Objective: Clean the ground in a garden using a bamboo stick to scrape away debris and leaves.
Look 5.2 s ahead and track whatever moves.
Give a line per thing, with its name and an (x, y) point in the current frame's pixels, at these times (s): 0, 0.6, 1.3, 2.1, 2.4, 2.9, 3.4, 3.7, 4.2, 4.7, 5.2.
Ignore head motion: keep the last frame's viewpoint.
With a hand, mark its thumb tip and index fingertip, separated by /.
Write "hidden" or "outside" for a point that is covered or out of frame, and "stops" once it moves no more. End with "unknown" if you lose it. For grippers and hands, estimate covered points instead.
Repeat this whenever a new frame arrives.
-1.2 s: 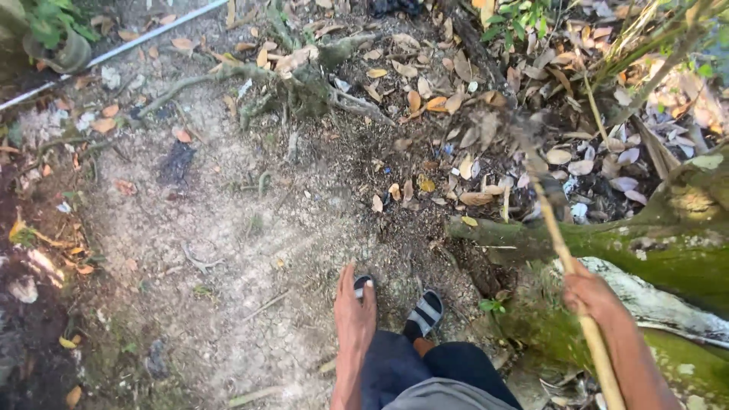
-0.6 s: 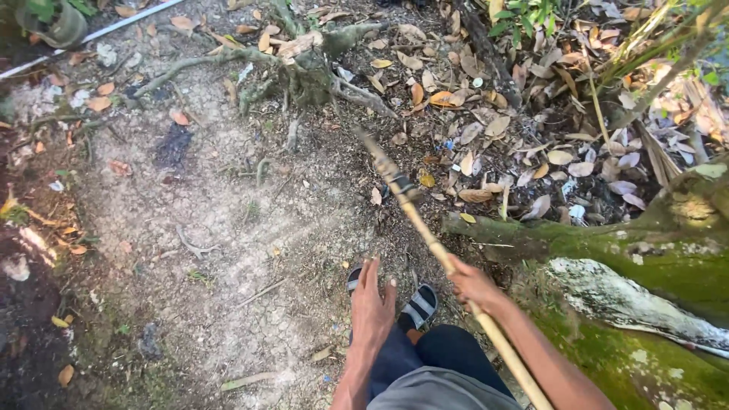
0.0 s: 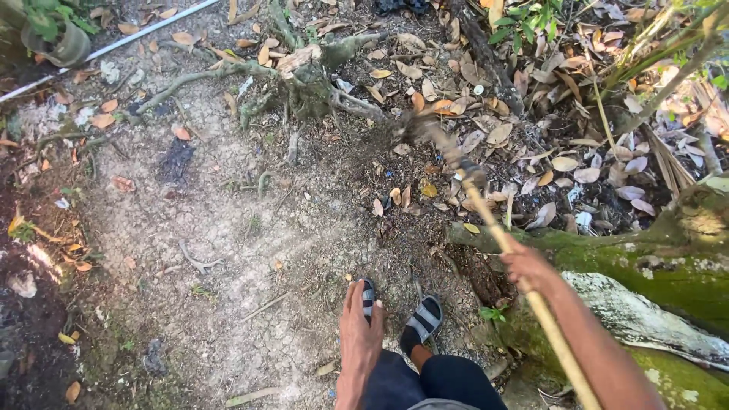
long bamboo stick: (511, 256) (524, 262) (515, 268) (387, 249) (365, 229) (387, 229) (352, 237) (401, 238) (446, 254) (434, 304) (612, 353)
left hand: (377, 302)/(358, 281) (419, 274)/(403, 245) (395, 302)/(377, 279) (310, 279)/(294, 259) (266, 274)/(241, 254) (286, 254)/(268, 232) (270, 285)/(249, 265) (279, 273)/(262, 252) (325, 253)/(312, 229) (336, 282)/(323, 255) (402, 309)/(388, 279)
right hand: (501, 259)/(503, 234) (530, 287)/(532, 267) (512, 284)/(511, 260) (375, 241)/(378, 223) (349, 216)/(347, 205) (391, 255)/(396, 235) (334, 228)/(334, 215) (397, 245)/(400, 230) (442, 294)/(458, 266) (428, 326)/(438, 301) (592, 373)/(598, 357)

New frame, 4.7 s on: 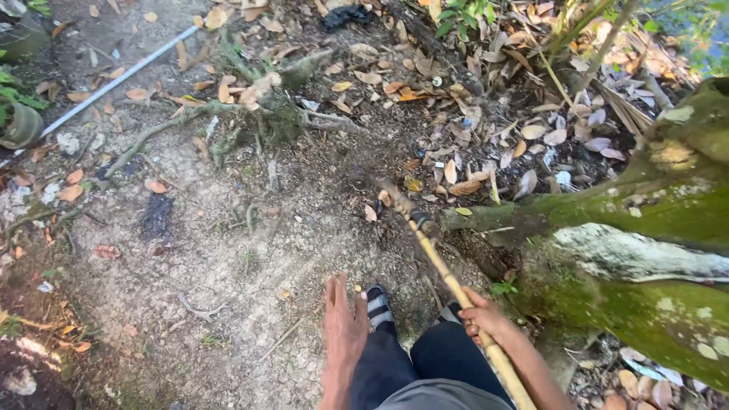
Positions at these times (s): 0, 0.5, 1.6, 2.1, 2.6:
long bamboo stick: (458, 292) (637, 288) (521, 321) (599, 290) (481, 335)
left hand: (362, 296)/(342, 274) (434, 303)/(412, 279) (421, 352)/(395, 332) (432, 338)/(405, 317) (402, 350)/(369, 332)
right hand: (459, 314)/(460, 288) (625, 313)/(625, 296) (550, 358)/(538, 329) (615, 326)/(612, 296) (491, 350)/(481, 326)

